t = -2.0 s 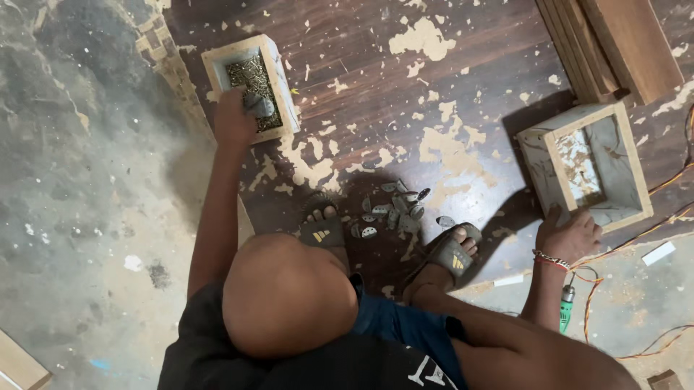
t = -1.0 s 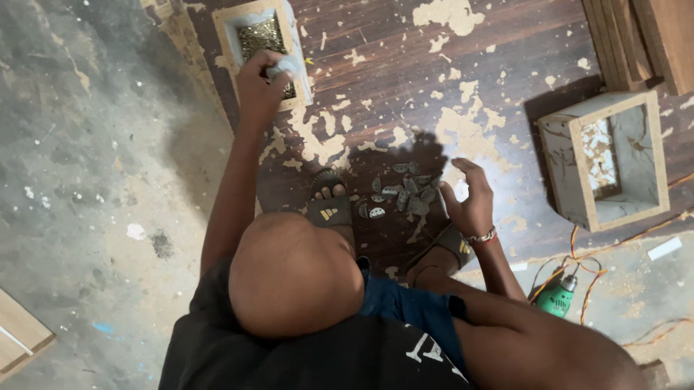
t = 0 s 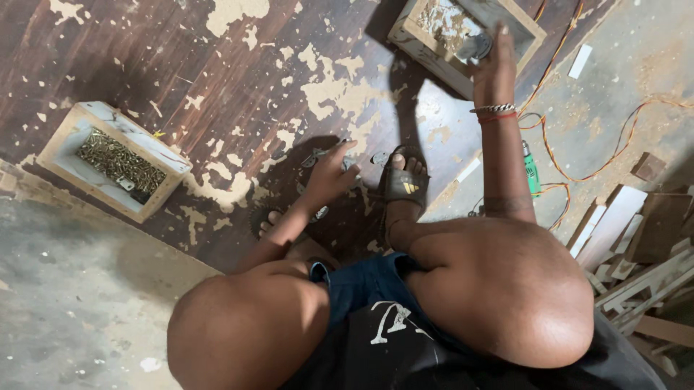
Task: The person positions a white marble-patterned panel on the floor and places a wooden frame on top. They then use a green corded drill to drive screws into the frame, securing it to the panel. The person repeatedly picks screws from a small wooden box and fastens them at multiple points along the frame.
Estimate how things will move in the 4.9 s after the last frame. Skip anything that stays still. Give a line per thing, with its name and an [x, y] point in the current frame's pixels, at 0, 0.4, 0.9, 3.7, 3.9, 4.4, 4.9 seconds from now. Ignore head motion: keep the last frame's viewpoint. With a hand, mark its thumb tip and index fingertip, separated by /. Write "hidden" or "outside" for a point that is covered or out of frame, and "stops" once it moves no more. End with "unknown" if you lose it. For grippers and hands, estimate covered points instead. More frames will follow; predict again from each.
wooden box of brass screws: [115, 161] [115, 161] [120, 171] [138, 256] stops
marble-sided wooden box, nearly empty: [464, 35] [464, 35] [464, 35] [464, 35] [464, 35] [513, 4] outside
small bunch of metal brackets: [474, 46] [456, 40] [456, 40] hidden hidden hidden hidden
stack of brown laminated planks: hidden hidden hidden [73, 148] [67, 139] [19, 120] [19, 120]
left hand: [360, 164]/[356, 139] [227, 140]/[201, 128] [193, 179]/[160, 164] [92, 136]/[68, 160] [91, 140]/[69, 160] [114, 153]/[47, 146] [289, 110]/[276, 58]
right hand: [507, 31]/[501, 13] [376, 128]/[389, 105] [346, 171]/[347, 147] unknown

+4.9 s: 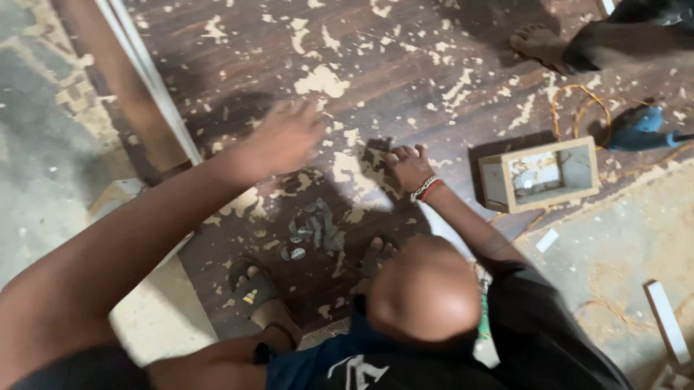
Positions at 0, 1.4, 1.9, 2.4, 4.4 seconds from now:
white marble-patterned panels: hidden outside outside [259, 19] hidden
left hand: [311, 155]/[321, 120] outside outside [239, 23]/[206, 1] unknown

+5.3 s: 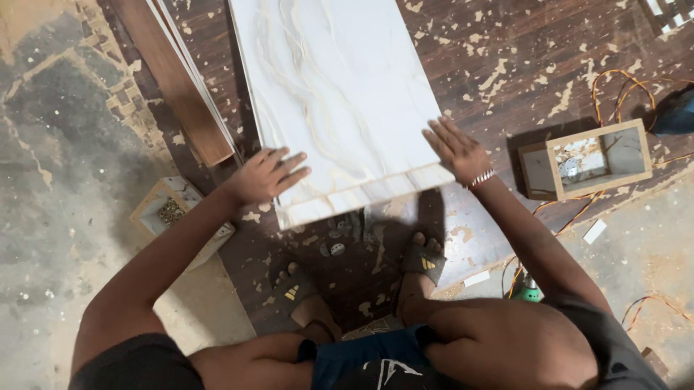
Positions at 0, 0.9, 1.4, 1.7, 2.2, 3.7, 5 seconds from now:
white marble-patterned panels: [338, 92] [333, 98] [325, 98] [325, 103] [316, 94] [293, 95] [293, 95]
left hand: [288, 175]/[308, 165] [307, 216]/[291, 164] [311, 204]/[287, 175] [304, 203]/[288, 180] [291, 193]/[278, 173] [335, 180]/[331, 170] [220, 245]/[200, 252]
right hand: [445, 148]/[426, 130] [405, 182]/[410, 128] [400, 175]/[404, 143] [398, 173]/[406, 149] [392, 166]/[398, 144] [361, 205]/[359, 178] [363, 228]/[357, 212]

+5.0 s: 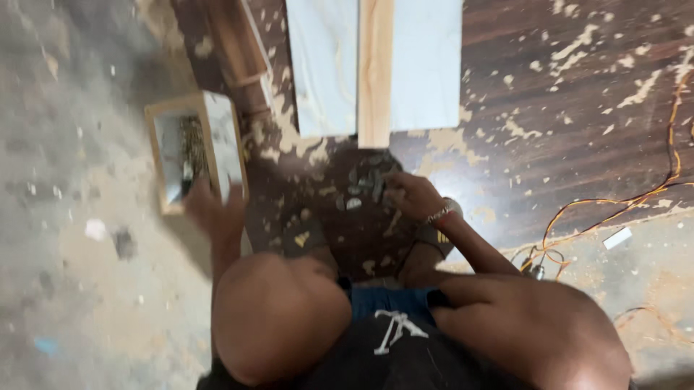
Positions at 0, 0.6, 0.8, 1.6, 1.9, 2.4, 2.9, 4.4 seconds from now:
wooden box of brass screws: [196, 149] [422, 114] [442, 96] [424, 54] [432, 55] stops
light wooden strip: [375, 63] [375, 63] [394, 36] [376, 49] [392, 3] stops
left hand: [238, 182]/[217, 185] [368, 113]/[379, 114] [369, 99]/[376, 68] [360, 145]/[362, 93] [370, 152]/[374, 101] [428, 52]/[440, 42] [426, 52]/[434, 39] [420, 87]/[430, 92]
right hand: [389, 193]/[386, 175] [442, 116]/[456, 105] [477, 94]/[481, 95] [447, 77]/[461, 65] [450, 105]/[468, 84] [422, 143]/[436, 101] [425, 136]/[431, 99] [394, 201]/[416, 148]

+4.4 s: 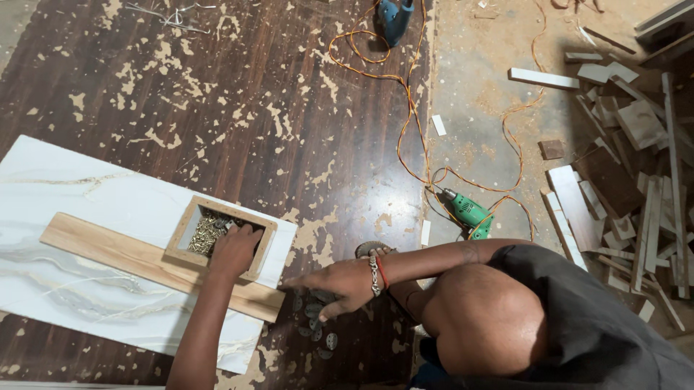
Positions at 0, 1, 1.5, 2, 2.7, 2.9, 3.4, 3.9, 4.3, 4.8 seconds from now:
green corded drill: [468, 212] [468, 212] [468, 212] [464, 209] [470, 210] [462, 195] [380, 142] [314, 187] [432, 115] [293, 267]
handful of brass screws: hidden hidden [237, 236] [201, 243] [226, 252] [228, 254] [266, 274] [256, 295] [247, 303] [251, 306]
left hand: [249, 243]/[259, 234] [245, 242]/[249, 236] [239, 234]/[244, 228] [194, 236]/[195, 237] [230, 235]/[218, 247] [234, 240]/[223, 246] [266, 259]/[275, 261] [249, 288]/[257, 283] [232, 283]/[250, 278] [250, 290]/[253, 287]
right hand: [324, 321]/[286, 282] [331, 324]/[302, 303] [369, 235]/[360, 219] [465, 234]/[473, 187] [464, 211]/[463, 220] [471, 189]/[464, 203] [396, 171]/[385, 160] [356, 181]/[322, 157] [460, 146]/[445, 122] [335, 255]/[307, 227]

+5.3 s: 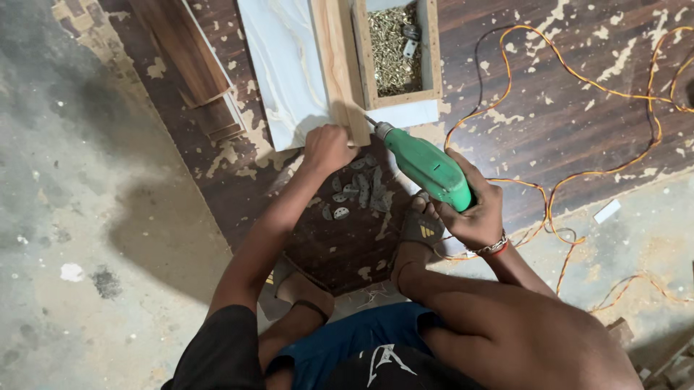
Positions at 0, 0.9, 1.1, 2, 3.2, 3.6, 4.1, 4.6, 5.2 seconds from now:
light wooden strip: [335, 52] [333, 68] [333, 68] [333, 68] [341, 82] [344, 92] [344, 99] [342, 81] [343, 88]
green corded drill: [426, 167] [423, 164] [416, 153] [412, 170] [447, 162] [446, 161] [442, 162] [434, 159] [432, 159]
left hand: [352, 148]/[344, 146] [335, 110]/[353, 113] [332, 104]/[349, 107] [344, 92]/[352, 100] [351, 110]/[348, 109] [355, 127]/[355, 128] [353, 133]/[353, 132] [356, 133]/[353, 131] [351, 143]/[351, 135]
right hand: [439, 197]/[450, 152] [430, 187]/[451, 141] [425, 181]/[447, 134] [425, 195]/[446, 154] [450, 196]/[466, 150] [452, 195]/[465, 152] [449, 194]/[462, 151] [440, 192]/[454, 152] [439, 190]/[452, 152]

